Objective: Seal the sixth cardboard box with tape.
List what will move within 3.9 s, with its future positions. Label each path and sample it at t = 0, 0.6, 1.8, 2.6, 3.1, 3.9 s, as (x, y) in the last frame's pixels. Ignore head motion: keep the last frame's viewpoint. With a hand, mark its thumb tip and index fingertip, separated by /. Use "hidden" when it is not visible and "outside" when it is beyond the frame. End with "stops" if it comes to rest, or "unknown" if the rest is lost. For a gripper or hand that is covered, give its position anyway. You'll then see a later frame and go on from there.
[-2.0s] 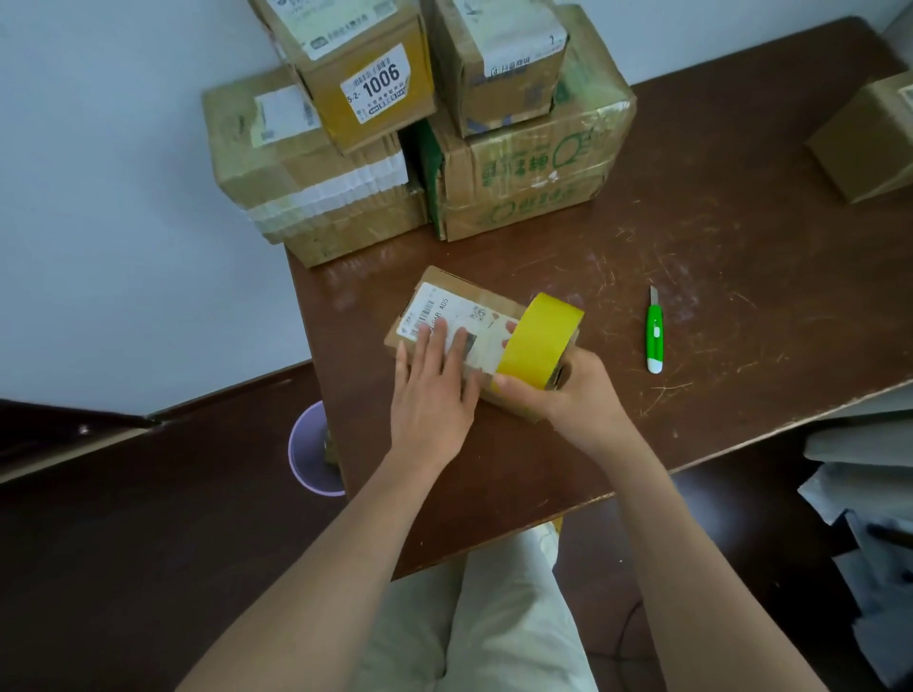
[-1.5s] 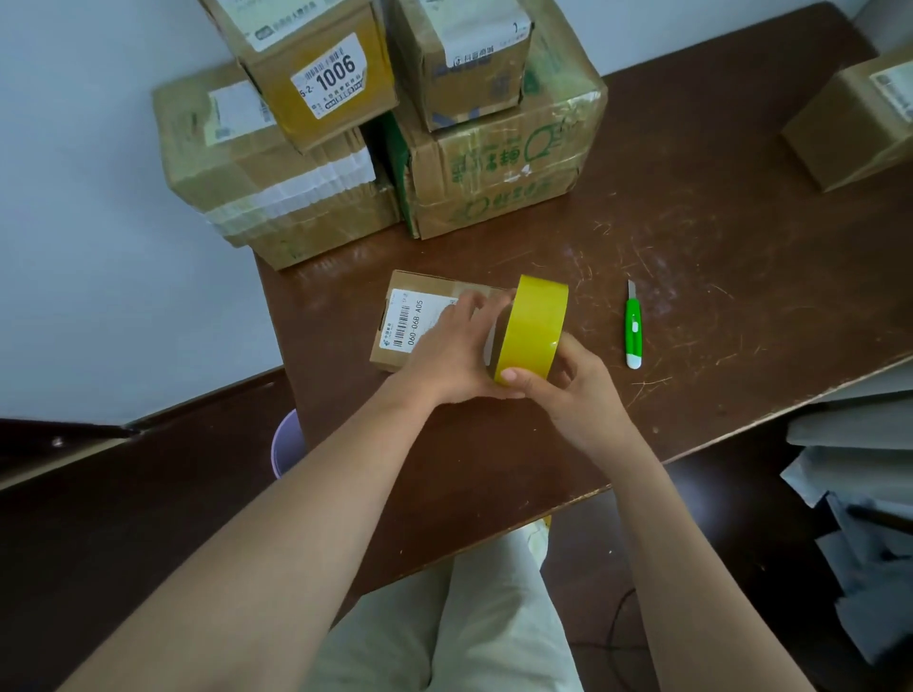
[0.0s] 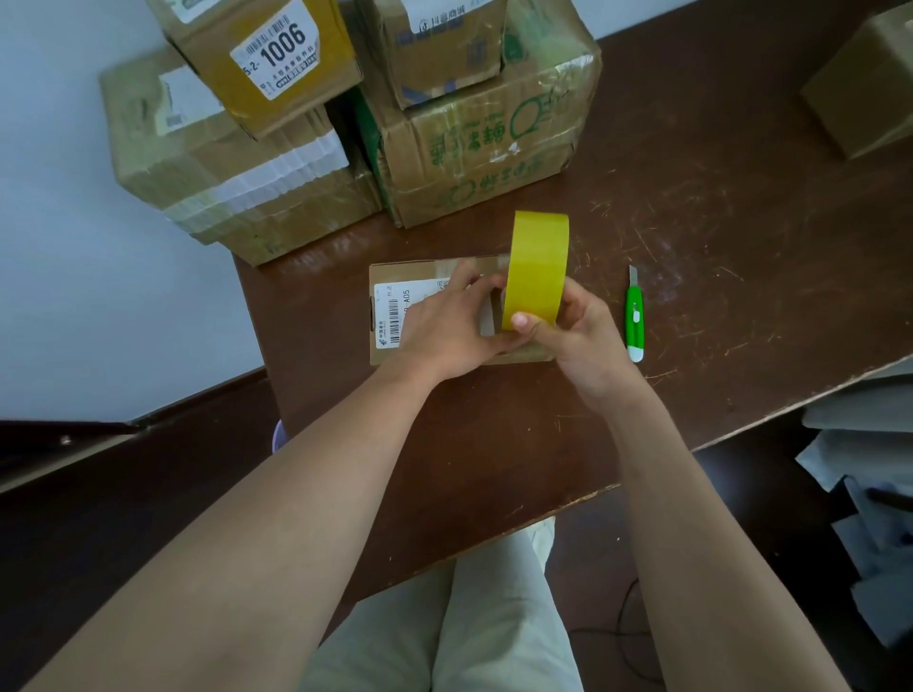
yellow tape roll: (536, 271) (529, 266) (536, 265) (534, 248) (601, 253) (892, 219)
green utility knife: (633, 315) (629, 316) (556, 385) (609, 352) (608, 342) (607, 325)
left hand: (530, 329)/(506, 281) (522, 331)/(509, 259) (522, 338)/(513, 301) (509, 314)/(507, 288) (569, 302)/(564, 265) (764, 305)/(747, 277)
right hand: (512, 319)/(513, 287) (623, 329)/(641, 321) (555, 377)/(551, 368) (608, 360)/(613, 339) (593, 257)/(567, 257) (827, 271)/(869, 249)

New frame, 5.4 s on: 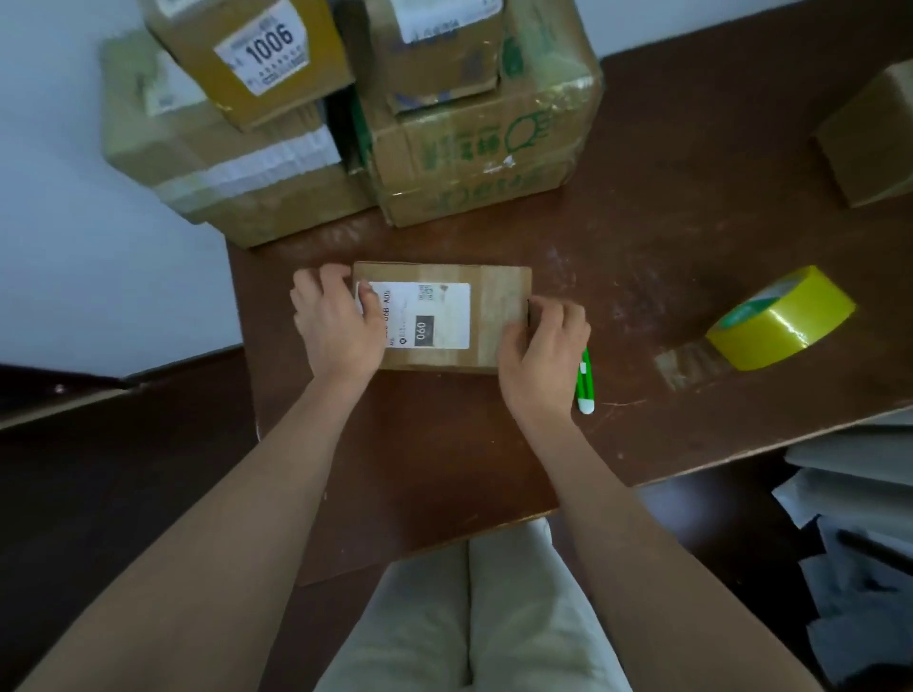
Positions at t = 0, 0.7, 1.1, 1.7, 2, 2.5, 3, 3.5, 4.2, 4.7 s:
flat cardboard box with 060 label: (442, 317) (445, 313) (441, 314) (442, 316) (442, 300) (447, 328) (428, 355) (434, 368) (434, 342) (585, 230)
left hand: (360, 284)/(344, 274) (381, 279)/(357, 264) (378, 278)/(357, 264) (360, 270)/(355, 264) (358, 241)/(336, 253) (359, 276)/(357, 299) (366, 336)/(348, 315) (369, 325)/(349, 334) (340, 288)/(336, 305) (459, 232)/(463, 246)
right hand: (516, 321)/(529, 306) (482, 273)/(503, 275) (492, 231)/(498, 260) (538, 250)/(526, 274) (527, 216)/(515, 245) (552, 243)/(544, 277) (476, 303)/(483, 283) (482, 296)/(492, 301) (530, 259)/(518, 265) (746, 83)/(779, 58)

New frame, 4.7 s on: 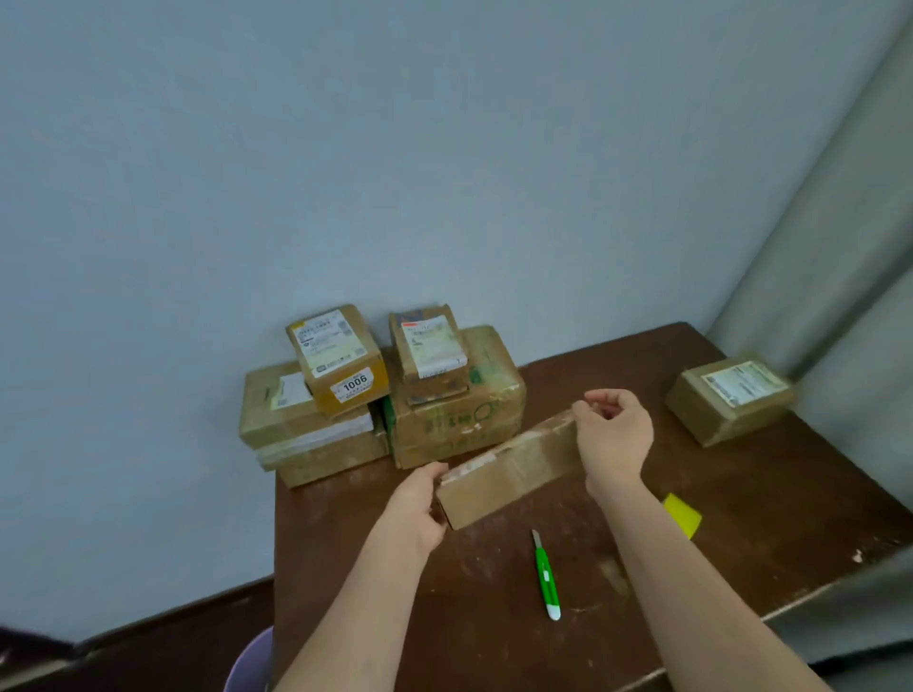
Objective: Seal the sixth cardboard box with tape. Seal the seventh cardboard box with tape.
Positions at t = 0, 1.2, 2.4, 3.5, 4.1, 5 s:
flat cardboard box with 060 label: (514, 468) (601, 327) (515, 348) (504, 343) stops
cardboard box with black triangle mark: (732, 398) (732, 398) (732, 398) (703, 403) (649, 303) (560, 300)
left hand: (452, 469)/(455, 477) (599, 351)/(591, 360) (556, 385)/(547, 388) (734, 356)/(748, 364) (664, 273)/(692, 285) (511, 303)/(536, 287)
right hand: (575, 402)/(581, 396) (629, 350)/(626, 327) (615, 353)/(594, 347) (780, 367)/(771, 361) (759, 260)/(740, 279) (666, 247)/(635, 248)

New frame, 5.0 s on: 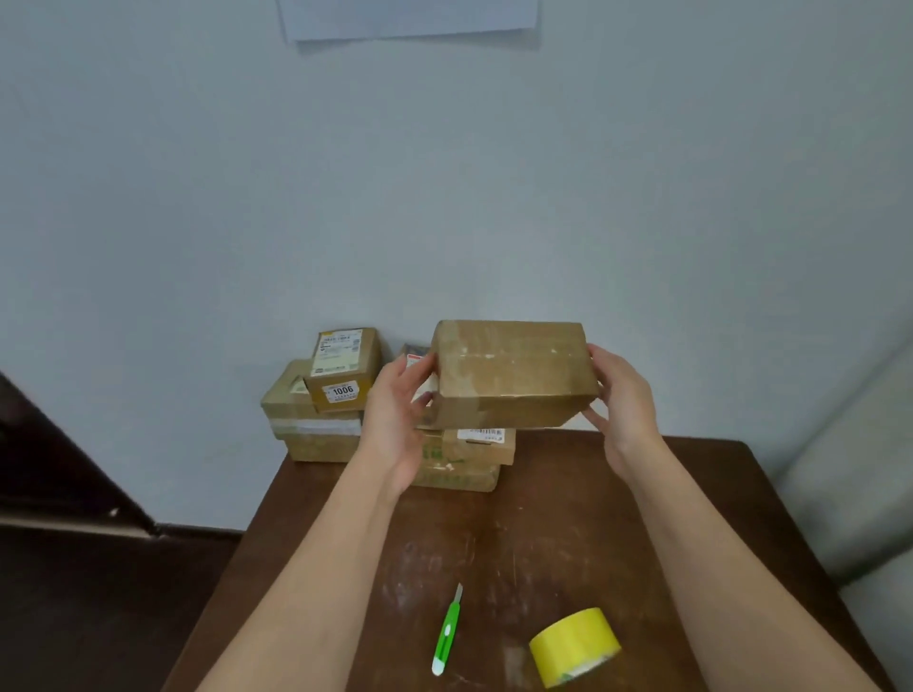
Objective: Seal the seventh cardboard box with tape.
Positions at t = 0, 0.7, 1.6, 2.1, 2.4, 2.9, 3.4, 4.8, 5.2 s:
yellow tape roll: (575, 646) (575, 646) (575, 646) (575, 646) (575, 646) (575, 646) (575, 646) (570, 624) (605, 581)
cardboard box with black triangle mark: (514, 374) (521, 421) (400, 422) (471, 501) (530, 509) (534, 515) stops
left hand: (409, 360)/(446, 353) (463, 358)/(493, 354) (325, 402)/(353, 422) (411, 454)/(415, 486) (476, 490)/(480, 504) (487, 540)/(478, 516) (460, 536)/(467, 541) (538, 650)/(529, 656) (559, 608)/(553, 603)
right hand: (597, 351)/(577, 344) (579, 433)/(558, 430) (508, 445)/(473, 442) (574, 488)/(540, 490) (621, 509)/(595, 520) (592, 565)/(584, 548) (623, 609)/(658, 649) (571, 595)/(552, 589) (621, 545)/(596, 541)

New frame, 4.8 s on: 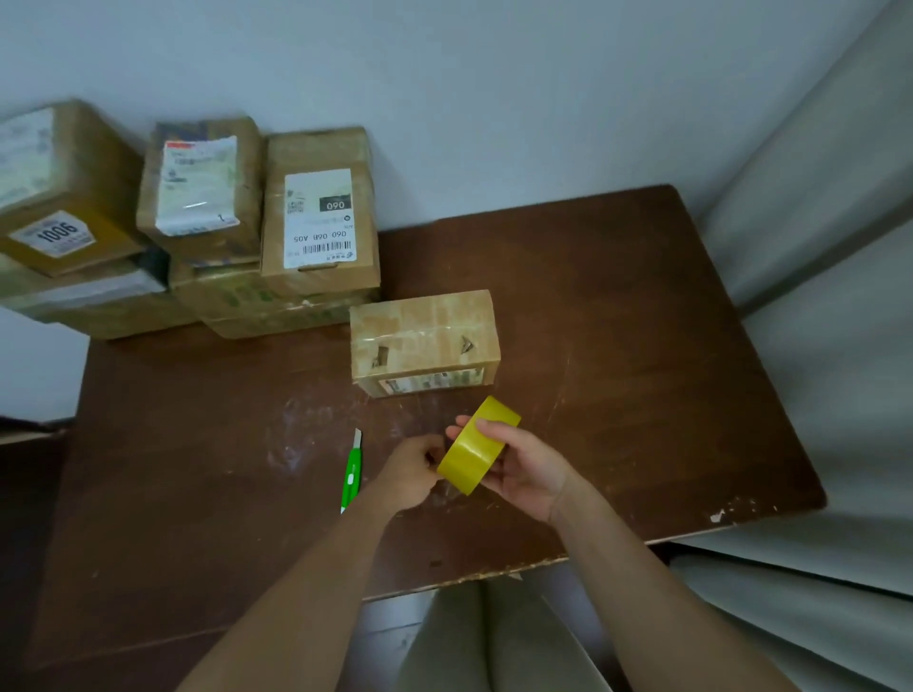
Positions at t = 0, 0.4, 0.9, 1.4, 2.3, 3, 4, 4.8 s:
yellow tape roll: (478, 445) (513, 399) (592, 292) (638, 195) (556, 217) (490, 233) (602, 259) (584, 264)
cardboard box with black triangle mark: (425, 344) (425, 344) (425, 344) (425, 344) (425, 344) (425, 344) (518, 316) (523, 311)
left hand: (451, 469)/(446, 472) (464, 434)/(454, 434) (535, 347)/(528, 326) (585, 235)/(579, 246) (474, 219)/(486, 235) (421, 317)/(398, 338) (511, 322)/(495, 298) (524, 318)/(480, 302)
right hand: (472, 425)/(452, 420) (525, 362)/(495, 361) (635, 237)/(606, 234) (673, 144)/(660, 130) (527, 208)/(526, 203) (449, 256)/(502, 162) (550, 299)/(630, 201) (530, 319)/(615, 198)

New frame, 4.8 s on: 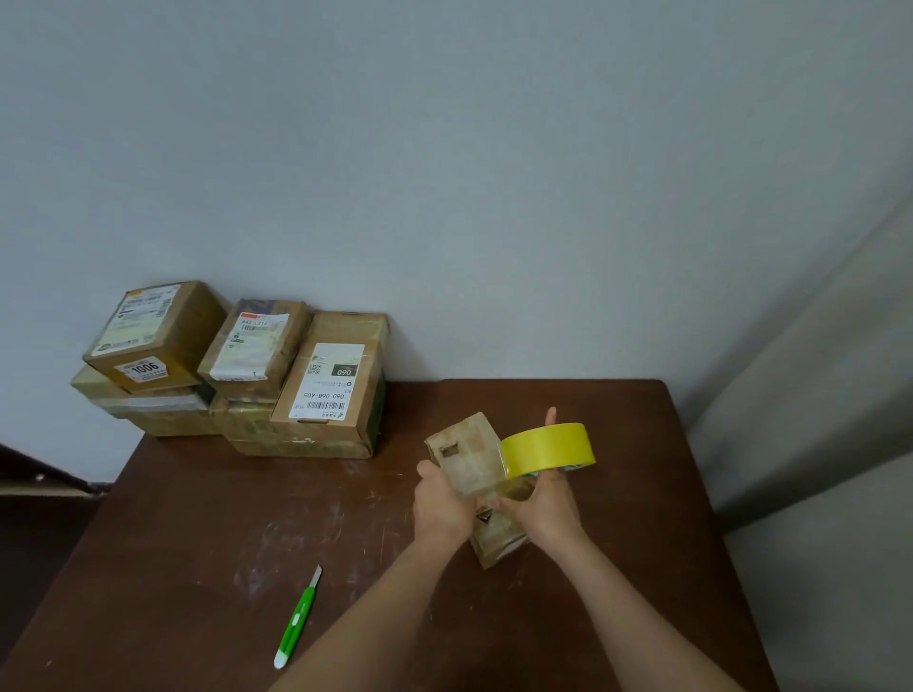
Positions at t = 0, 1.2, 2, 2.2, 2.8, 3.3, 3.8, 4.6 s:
yellow tape roll: (548, 451) (556, 448) (556, 448) (562, 451) (583, 436) (589, 448) (589, 444) (576, 446)
left hand: (479, 494)/(441, 472) (486, 522)/(454, 473) (489, 512)/(456, 469) (500, 511)/(458, 456) (472, 455)/(472, 454) (457, 475)/(468, 484) (439, 489)/(446, 500) (427, 484)/(434, 501)
right hand: (482, 497)/(559, 408) (505, 498)/(560, 410) (506, 495)/(556, 412) (509, 497)/(563, 412) (533, 434)/(598, 395) (536, 449)/(597, 405) (535, 442)/(590, 401) (522, 447)/(572, 405)

